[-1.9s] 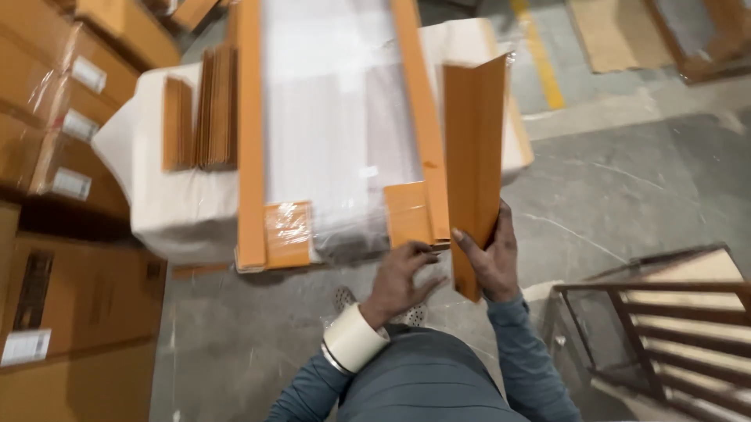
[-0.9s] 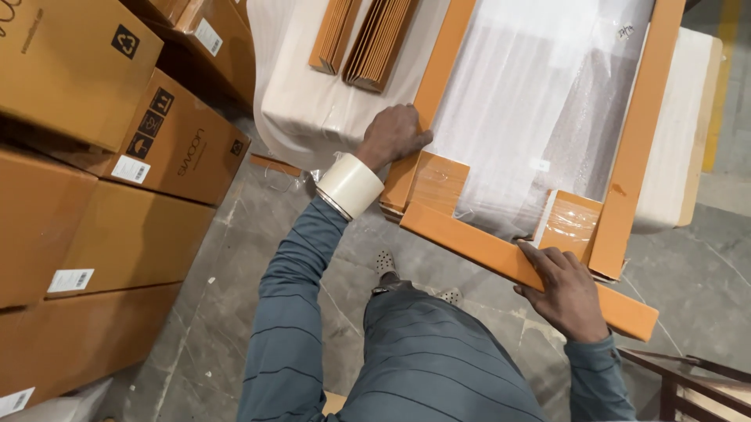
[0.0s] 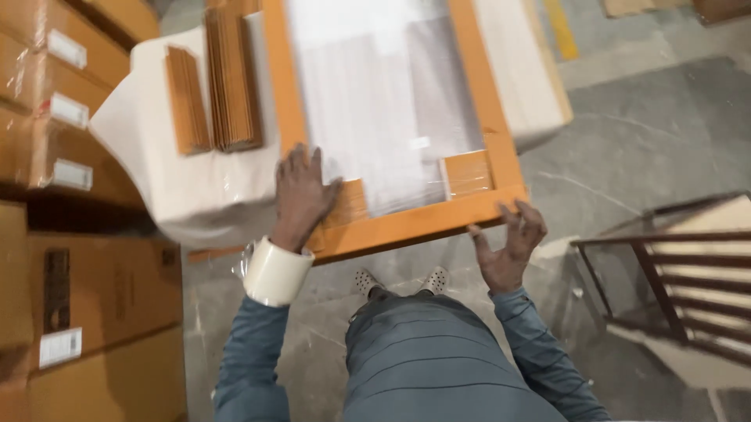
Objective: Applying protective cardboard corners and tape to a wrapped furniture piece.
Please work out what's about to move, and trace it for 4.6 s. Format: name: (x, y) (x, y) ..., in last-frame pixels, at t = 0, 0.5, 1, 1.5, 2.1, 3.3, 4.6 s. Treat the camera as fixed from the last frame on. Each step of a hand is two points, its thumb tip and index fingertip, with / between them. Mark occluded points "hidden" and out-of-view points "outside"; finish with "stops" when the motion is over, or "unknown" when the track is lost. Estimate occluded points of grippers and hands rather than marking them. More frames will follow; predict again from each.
short orange cardboard edge protector: (413, 225) (450, 225) (425, 225) (423, 230) (415, 226) (415, 244) (415, 244)
roll of clear packing tape: (277, 272) (415, 219) (347, 247) (335, 331) (321, 321) (349, 331) (432, 202)
left hand: (340, 179)/(314, 149) (527, 159)/(513, 122) (424, 173)/(423, 145) (298, 264)/(297, 232) (293, 258)/(279, 218) (301, 236)/(280, 230) (437, 237)/(438, 222)
right hand: (461, 232)/(486, 208) (508, 230)/(545, 209) (521, 212)/(541, 197) (553, 193)/(528, 191) (549, 196)/(529, 160) (528, 212)/(536, 178) (454, 228)/(445, 194)

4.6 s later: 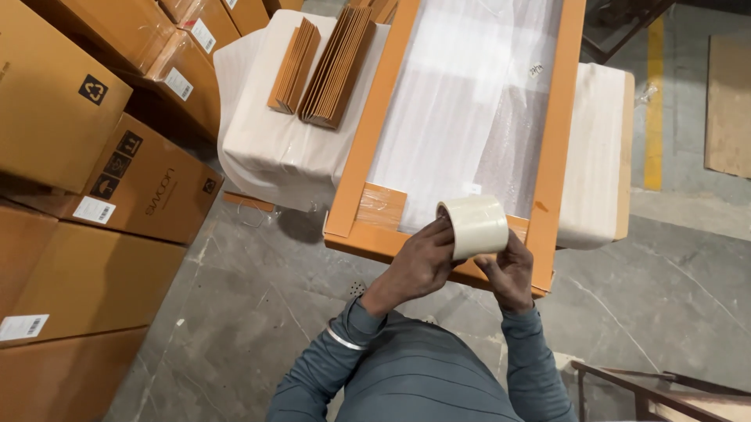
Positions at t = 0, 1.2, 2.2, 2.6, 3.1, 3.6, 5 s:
roll of clear packing tape: (473, 226) (394, 222) (372, 239) (377, 241) (382, 237) (425, 252) (561, 282)
left hand: (464, 258)/(472, 245) (383, 215)/(378, 207) (342, 227)/(345, 226) (325, 226)/(338, 211) (363, 254)/(348, 202) (365, 243)/(345, 200) (357, 237)/(337, 195)
right hand: (482, 260)/(487, 228) (402, 247)/(410, 227) (363, 228)/(373, 234) (370, 231)/(376, 234) (374, 229)/(380, 226) (416, 257)/(417, 232) (558, 263)/(559, 274)

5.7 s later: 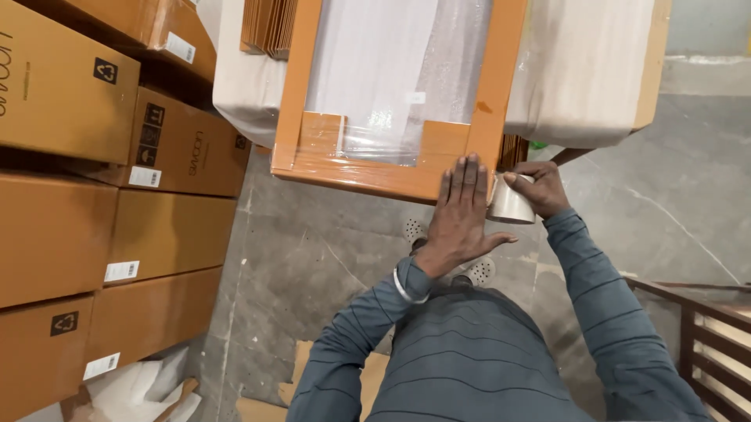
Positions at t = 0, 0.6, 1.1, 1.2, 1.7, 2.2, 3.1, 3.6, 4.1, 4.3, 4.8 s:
roll of clear packing tape: (513, 199) (498, 197) (498, 200) (497, 200) (497, 202) (516, 219) (481, 227) (509, 260) (461, 265) (426, 263) (315, 249)
left hand: (514, 239)/(476, 165) (477, 222)/(489, 190) (501, 208)/(494, 197) (501, 192)/(495, 178) (506, 171)/(501, 170) (501, 174)/(496, 172) (486, 230)/(486, 210) (490, 244)/(494, 230) (446, 259)/(449, 241) (405, 251)/(414, 239) (265, 191)/(275, 188)
right hand: (506, 177)/(510, 187) (495, 206)/(492, 191) (487, 187)/(487, 174) (482, 188)/(486, 171) (499, 174)/(504, 168) (510, 212)/(513, 205) (479, 220)/(481, 208) (509, 250)/(513, 244) (457, 264)/(453, 243) (425, 260)/(422, 237) (313, 282)/(302, 222)

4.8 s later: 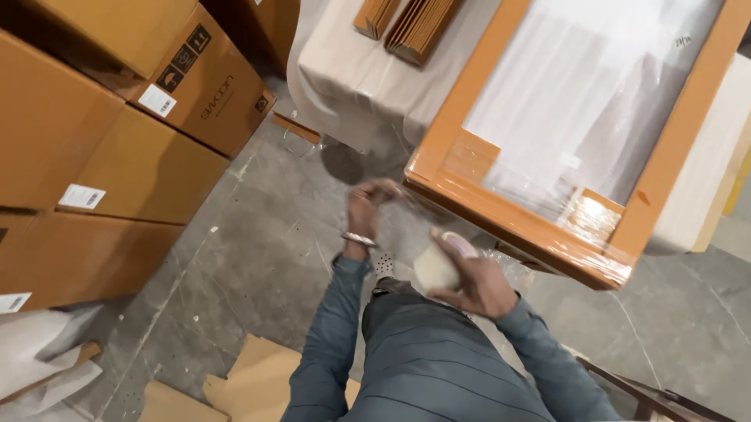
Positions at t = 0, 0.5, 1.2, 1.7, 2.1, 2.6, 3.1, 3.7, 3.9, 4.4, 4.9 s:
roll of clear packing tape: (444, 265) (400, 207) (402, 206) (395, 200) (595, 308) (639, 260) (627, 235) (644, 200) (647, 177) (671, 183) (705, 234)
left hand: (384, 185)/(394, 186) (418, 123)/(408, 102) (471, 86)/(452, 58) (405, 173)/(402, 154) (364, 156)/(396, 153) (418, 178)/(403, 158) (646, 271)/(645, 238) (625, 231)/(626, 206) (625, 215)/(628, 184) (633, 191)/(630, 183) (626, 179)/(617, 158)
right hand: (431, 297)/(437, 233) (374, 235)/(365, 204) (375, 231)/(368, 203) (380, 226)/(364, 205) (558, 321)/(553, 307) (619, 278)/(613, 272) (612, 264)/(601, 255) (635, 233)/(620, 182) (621, 196)/(635, 150) (644, 186)/(642, 173) (690, 245)/(690, 230)

